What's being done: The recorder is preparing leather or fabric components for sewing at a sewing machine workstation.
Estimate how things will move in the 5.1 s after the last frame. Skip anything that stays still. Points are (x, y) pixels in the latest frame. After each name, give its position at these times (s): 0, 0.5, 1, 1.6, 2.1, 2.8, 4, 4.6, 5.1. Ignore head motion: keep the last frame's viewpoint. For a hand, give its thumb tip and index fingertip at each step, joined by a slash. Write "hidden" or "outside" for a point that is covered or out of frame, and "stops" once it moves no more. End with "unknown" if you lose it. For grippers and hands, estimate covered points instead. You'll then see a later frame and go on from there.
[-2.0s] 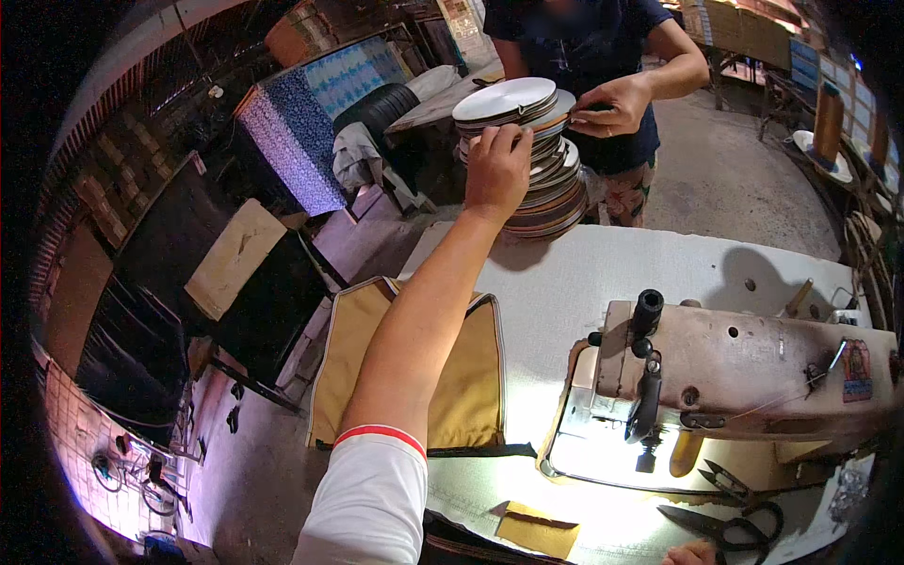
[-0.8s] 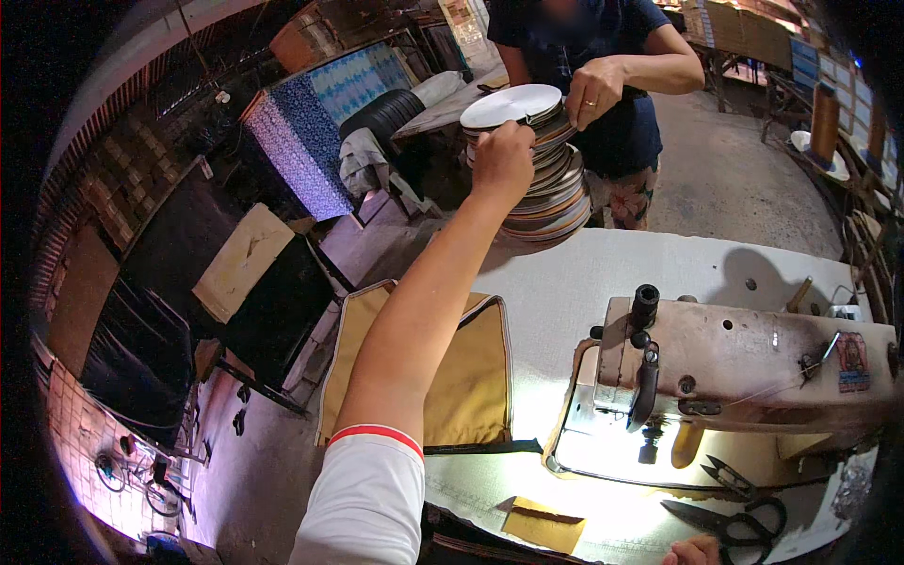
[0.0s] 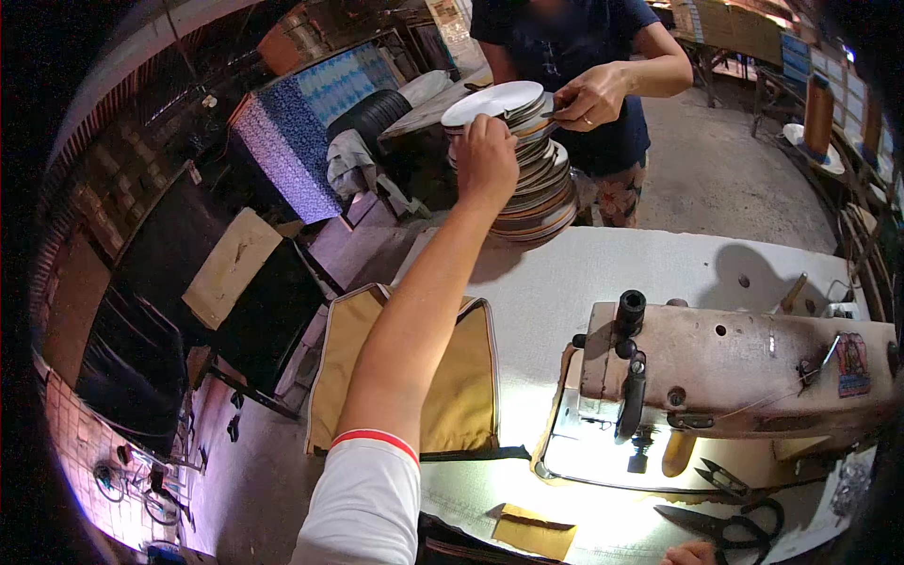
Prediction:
left hand: (513, 139)/(506, 136) (503, 129)/(506, 128) (498, 141)/(495, 141) (502, 157)/(505, 155) (504, 148)/(507, 145) (508, 159)/(509, 154) (500, 150)/(497, 134) (484, 281)/(485, 263) unknown
right hand: (665, 557)/(671, 549) (665, 558)/(673, 548) (661, 561)/(674, 547) (664, 558)/(671, 548) (670, 552)/(674, 547) (661, 557)/(672, 544) (673, 548)/(677, 540) (678, 543)/(679, 536) (690, 530)/(690, 528)

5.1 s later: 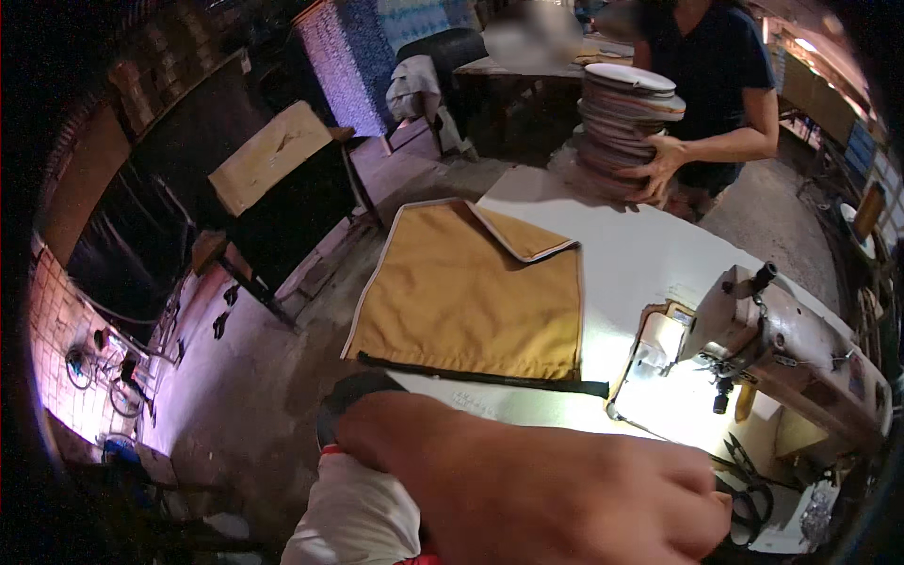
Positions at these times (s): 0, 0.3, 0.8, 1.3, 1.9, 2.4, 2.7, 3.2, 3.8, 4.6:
left hand: outside (557, 527)/(614, 506) (466, 343)/(453, 311) (472, 346)/(461, 316) (472, 351)/(463, 321) (574, 477)/(597, 453) (575, 478)/(594, 454) (582, 485)/(602, 460) (573, 486)/(602, 455) (559, 498)/(581, 470)
right hand: (692, 507)/(690, 506) (699, 505)/(700, 503) (697, 504)/(700, 499) (690, 497)/(697, 491) (611, 482)/(629, 449) (616, 488)/(624, 465) (611, 489)/(620, 469) (607, 488)/(613, 458) (606, 507)/(634, 468) (598, 509)/(612, 474)

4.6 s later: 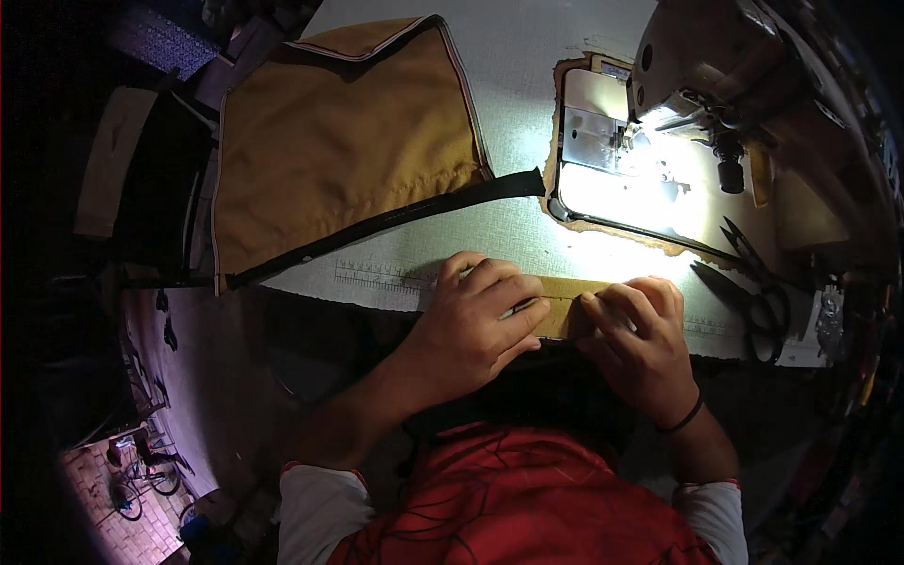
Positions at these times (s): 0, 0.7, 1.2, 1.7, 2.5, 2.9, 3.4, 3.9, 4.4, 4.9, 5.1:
small mustard fabric strip: (565, 307) (565, 310) (563, 307) (560, 309) (552, 306) (547, 308) (549, 305) (558, 307) (560, 312) (519, 291) (523, 290)
left hand: (531, 350)/(545, 307) (536, 334)/(534, 324) (535, 313)/(532, 307) (530, 314)/(530, 308) (528, 317)/(529, 310) (523, 319)/(525, 310) (526, 343)/(546, 314) (545, 350)/(551, 317) (541, 368)/(550, 323) (518, 351)/(515, 302) (517, 350)/(515, 302)
right hand: (586, 349)/(589, 301) (590, 340)/(593, 312) (594, 322)/(601, 311) (597, 323)/(595, 309) (578, 351)/(560, 319) (571, 355)/(560, 318) (568, 357)/(563, 313) (570, 361)/(570, 312) (585, 366)/(590, 310) (568, 347)/(573, 298) (565, 351)/(570, 302)

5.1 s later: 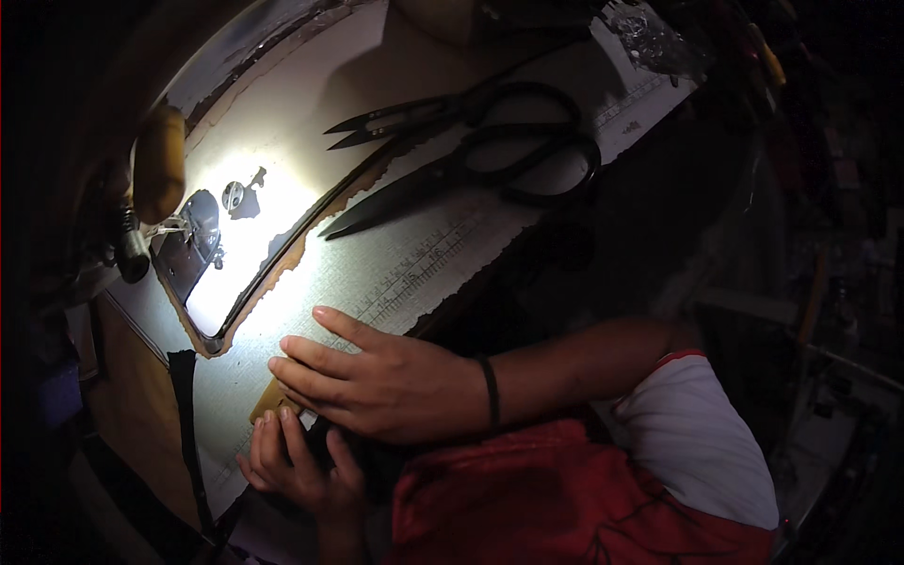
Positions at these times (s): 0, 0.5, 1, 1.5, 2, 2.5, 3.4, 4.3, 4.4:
small mustard fabric strip: (277, 398) (265, 408) (286, 398) (318, 376) (315, 377) (315, 372) (317, 369) (301, 376) (298, 378)
left hand: (330, 431)/(284, 409) (323, 425)/(273, 413) (335, 427)/(293, 411) (346, 415)/(320, 395) (351, 414)/(318, 386) (355, 416)/(318, 388) (388, 415)/(322, 379) (330, 425)/(311, 395) (330, 425)/(309, 398)
right hand: (335, 418)/(295, 383) (327, 454)/(284, 417) (359, 444)/(310, 402) (377, 415)/(340, 377) (374, 406)/(330, 371) (377, 400)/(331, 371) (374, 387)/(334, 368) (346, 379)/(308, 363) (347, 378)/(306, 365)

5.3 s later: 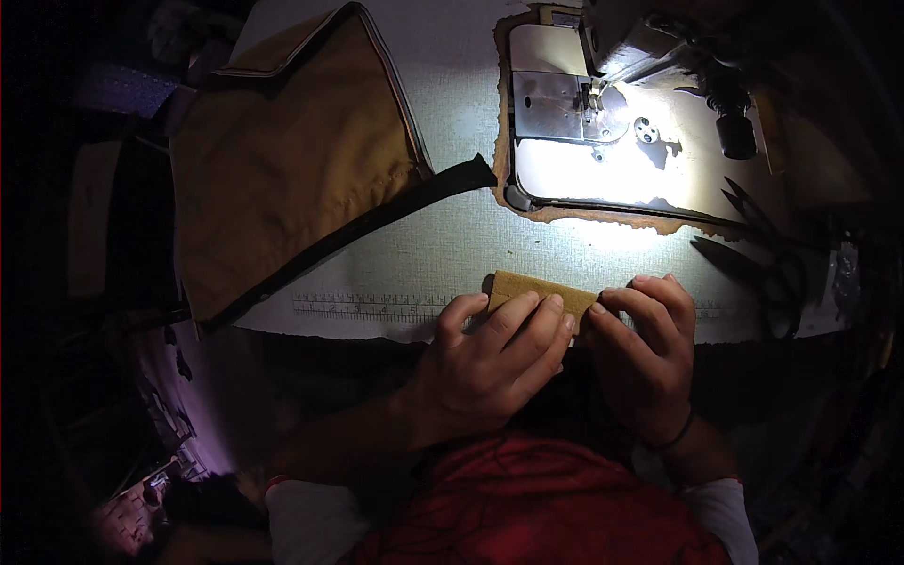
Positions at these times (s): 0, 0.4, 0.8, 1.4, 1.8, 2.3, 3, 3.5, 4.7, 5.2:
small mustard fabric strip: (545, 299) (543, 301) (545, 301) (545, 302) (547, 302) (545, 304) (508, 287) (519, 291) (535, 300) (543, 295)
left hand: (550, 365)/(562, 326) (549, 362)/(564, 325) (549, 361)/(562, 326) (549, 362)/(570, 314) (557, 368)/(572, 313) (552, 369)/(567, 315) (497, 356)/(493, 281) (503, 352)/(496, 284) (541, 351)/(561, 314) (553, 365)/(570, 315)
right hand: (597, 339)/(595, 313) (594, 340)/(596, 314) (596, 342)/(595, 312) (596, 342)/(596, 311) (600, 345)/(601, 306) (573, 386)/(585, 330) (549, 367)/(557, 325) (562, 381)/(575, 322) (579, 393)/(584, 321) (588, 394)/(593, 327)

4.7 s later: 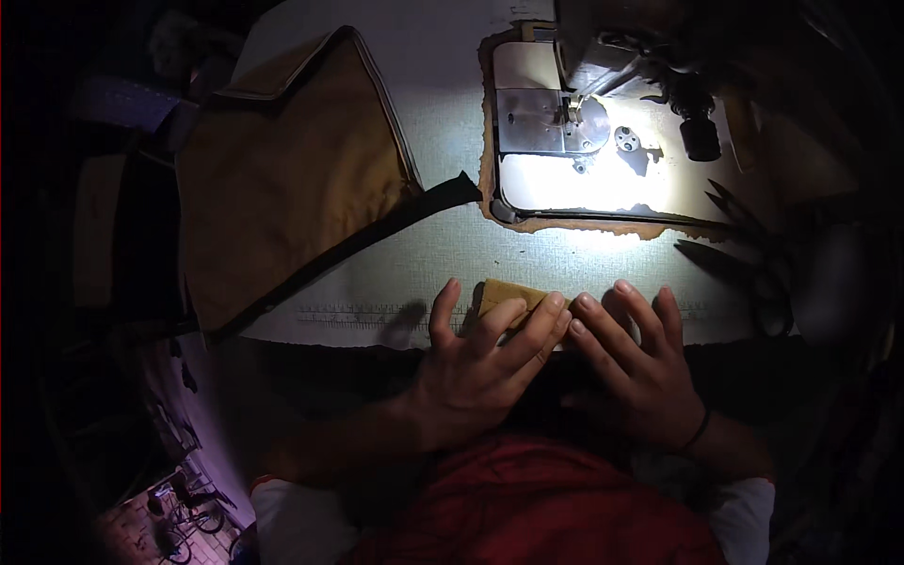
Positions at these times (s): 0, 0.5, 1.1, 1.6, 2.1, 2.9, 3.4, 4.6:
left hand: (533, 357)/(550, 321) (545, 370)/(559, 321) (550, 372)/(568, 318) (534, 381)/(554, 324) (526, 379)/(539, 319) (493, 353)/(509, 300) (500, 317)/(506, 304) (507, 359)/(526, 327)
right hand: (571, 396)/(573, 326) (581, 398)/(582, 332) (581, 400)/(581, 332) (579, 394)/(584, 335) (568, 400)/(577, 338) (573, 370)/(585, 341) (560, 344)/(556, 323) (585, 344)/(567, 319)

